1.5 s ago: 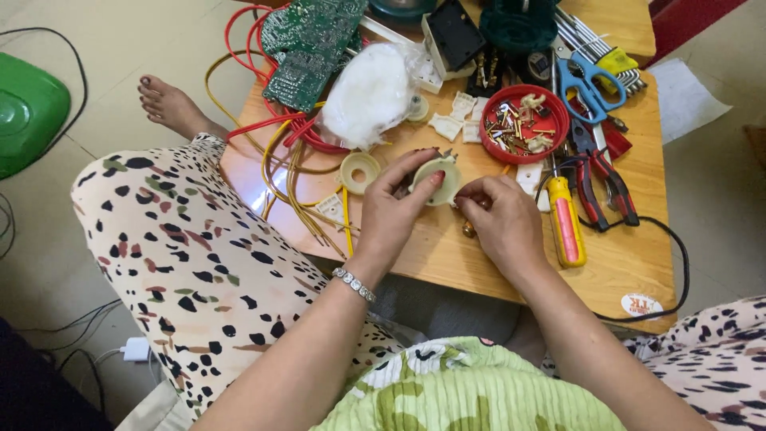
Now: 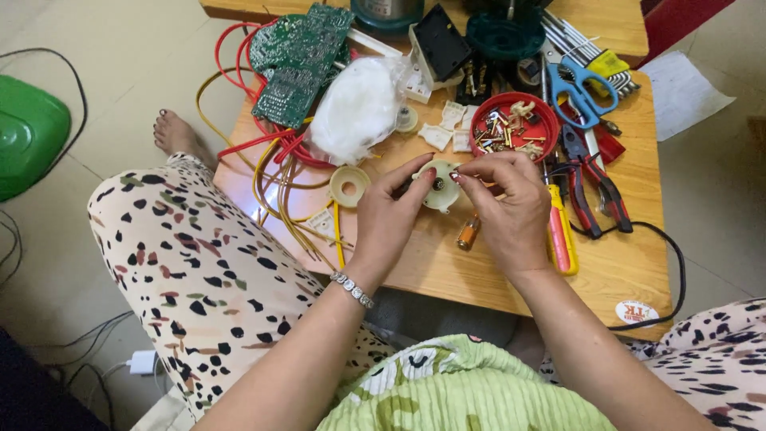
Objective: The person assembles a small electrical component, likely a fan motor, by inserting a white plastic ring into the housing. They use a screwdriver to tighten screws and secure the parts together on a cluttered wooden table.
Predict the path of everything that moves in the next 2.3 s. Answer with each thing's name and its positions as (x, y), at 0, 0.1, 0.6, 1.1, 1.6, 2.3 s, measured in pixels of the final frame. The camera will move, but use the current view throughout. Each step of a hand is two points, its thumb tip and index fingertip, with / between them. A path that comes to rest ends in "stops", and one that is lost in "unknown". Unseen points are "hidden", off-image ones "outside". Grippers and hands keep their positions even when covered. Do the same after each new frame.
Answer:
right hand: (458, 177)/(461, 168) (452, 182)/(455, 172) (458, 178)/(478, 170) (459, 174)/(470, 172) (455, 175)/(461, 171) (466, 182)/(469, 174)

